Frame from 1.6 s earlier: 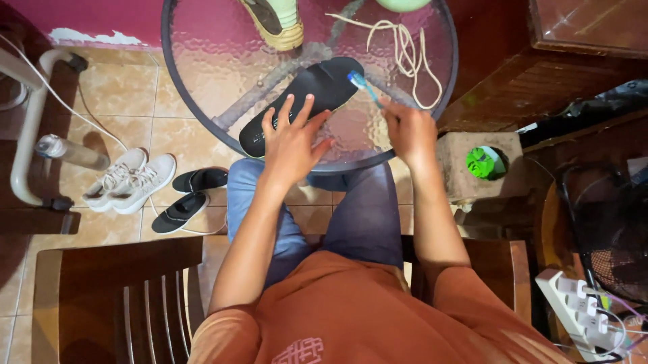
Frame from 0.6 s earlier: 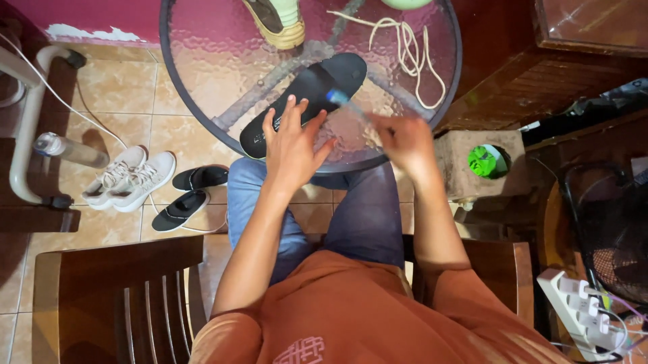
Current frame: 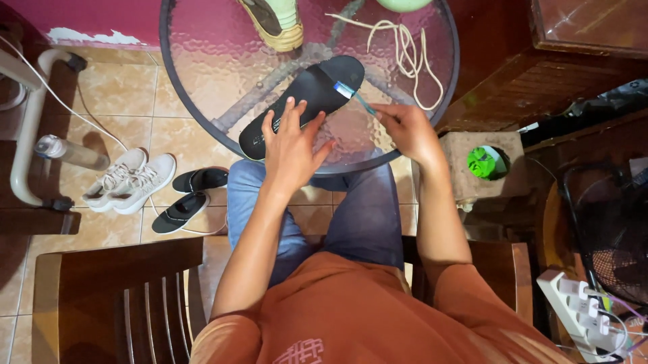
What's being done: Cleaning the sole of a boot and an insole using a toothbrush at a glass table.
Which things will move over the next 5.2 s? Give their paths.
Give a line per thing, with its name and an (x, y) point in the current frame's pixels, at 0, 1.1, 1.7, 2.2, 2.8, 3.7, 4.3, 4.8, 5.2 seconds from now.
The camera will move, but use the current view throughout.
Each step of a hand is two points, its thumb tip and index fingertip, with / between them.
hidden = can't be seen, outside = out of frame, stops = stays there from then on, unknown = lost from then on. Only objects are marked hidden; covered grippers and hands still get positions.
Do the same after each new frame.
blue toothbrush: (362, 102) (372, 94) (370, 96) (354, 103) (341, 114) outside outside (331, 119) (346, 101)
black insole: (304, 101) (303, 102) (304, 101) (305, 99) (304, 99) (307, 103) (311, 101) (314, 89) (312, 86)
left hand: (334, 143)/(321, 117) (333, 142)/(315, 118) (331, 143)/(315, 118) (330, 145)/(315, 118) (330, 142)/(315, 116) (256, 158)/(247, 166) (277, 148)/(272, 141) (302, 139)/(290, 125) (315, 149)/(297, 121)
right hand: (378, 118)/(370, 109) (385, 115)/(381, 109) (382, 116)/(382, 111) (373, 120)/(367, 117) (362, 124)/(352, 120) outside (479, 5)/outside (354, 136)/(343, 125) (366, 123)/(364, 130)

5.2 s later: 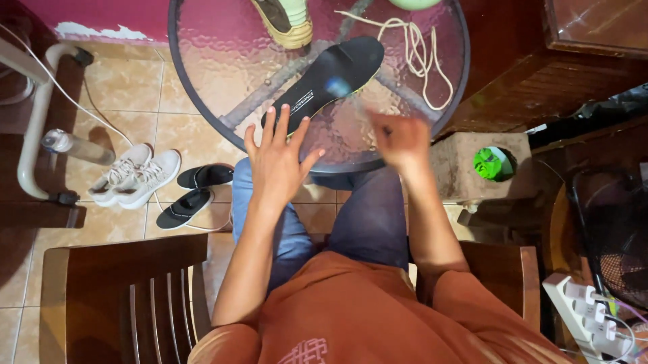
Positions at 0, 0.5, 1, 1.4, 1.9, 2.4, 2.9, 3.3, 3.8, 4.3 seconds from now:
blue toothbrush: (355, 101) (340, 124) (378, 92) (361, 104) (373, 96) (327, 129) (350, 91) (312, 110) (332, 85) (337, 83)
right hand: (375, 123)/(373, 131) (354, 147)/(351, 142) (390, 116)/(388, 114) (373, 132)/(371, 135) (391, 122)/(389, 126) (346, 154)/(345, 149) (365, 117)/(359, 111) (335, 133)/(326, 125) (346, 112)/(347, 116) (357, 100)/(356, 104)

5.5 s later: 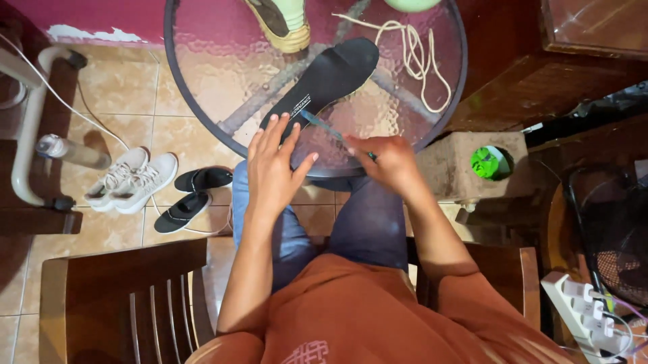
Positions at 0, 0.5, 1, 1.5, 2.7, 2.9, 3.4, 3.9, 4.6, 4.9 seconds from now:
blue toothbrush: (329, 129) (355, 98) (311, 123) (315, 109) (316, 103) (309, 115) (287, 141) (321, 100) (287, 138) (294, 134)
left hand: (316, 155)/(297, 127) (314, 155)/(297, 126) (294, 149)/(285, 138) (286, 148)/(283, 143) (281, 149)/(280, 146) stops
right hand: (352, 151)/(347, 149) (373, 124)/(367, 113) (336, 143)/(329, 137) (328, 132)/(327, 131) (330, 124)/(336, 130) (326, 133)/(325, 132) (311, 161)/(311, 161) (336, 117)/(344, 129) (313, 159)/(305, 151) (314, 152)/(309, 150)

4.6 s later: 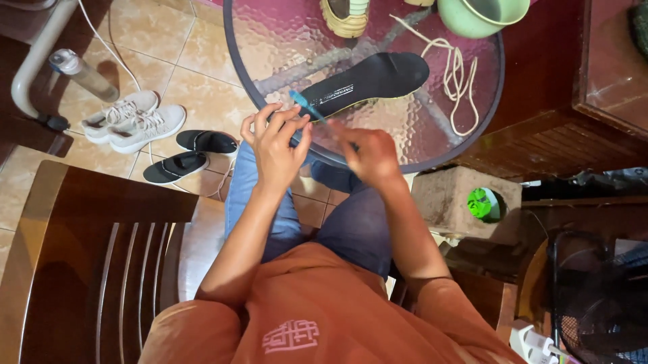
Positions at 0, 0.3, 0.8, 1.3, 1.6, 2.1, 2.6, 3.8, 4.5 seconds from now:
blue toothbrush: (319, 116) (327, 114) (322, 121) (339, 119) (337, 124) (375, 95) (363, 99) (355, 94) (366, 92)
black insole: (361, 83) (362, 84) (364, 83) (366, 83) (366, 82) (375, 73) (377, 73) (374, 74) (370, 77)
left hand: (308, 123)/(308, 121) (308, 123)/(308, 122) (307, 125)/(306, 120) (309, 125)/(309, 122) (310, 125)/(308, 122) (316, 126)/(318, 113) (330, 115)/(328, 104) (308, 95)/(318, 93) (323, 122)/(309, 90)
right hand: (338, 143)/(331, 134) (341, 137)/(336, 134) (341, 148)/(335, 138) (354, 148)/(351, 140) (353, 153)/(350, 147) (389, 121)/(386, 109) (374, 128)/(369, 123) (373, 116)/(365, 102) (378, 112)/(377, 97)

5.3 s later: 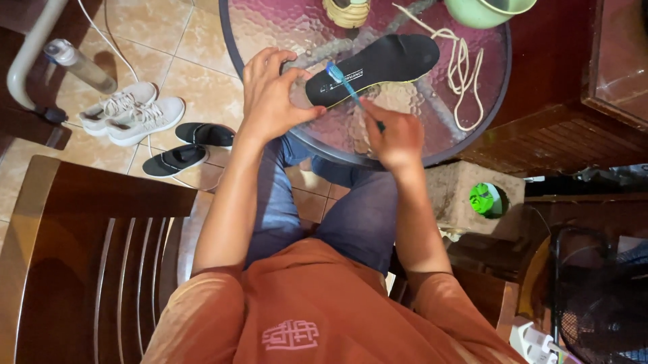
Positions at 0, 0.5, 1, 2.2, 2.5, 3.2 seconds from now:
blue toothbrush: (351, 92) (356, 97) (358, 91) (336, 108) (358, 106) (347, 120)
left hand: (323, 111)/(306, 79) (324, 111)/(307, 79) (324, 113)/(306, 81) (324, 116)/(307, 83) (326, 111)/(319, 74) (308, 90)/(319, 84)
right hand: (368, 115)/(363, 98) (371, 120)/(367, 105) (373, 112)/(368, 97) (354, 137)/(350, 131) (376, 131)/(372, 115) (369, 142)/(363, 129)

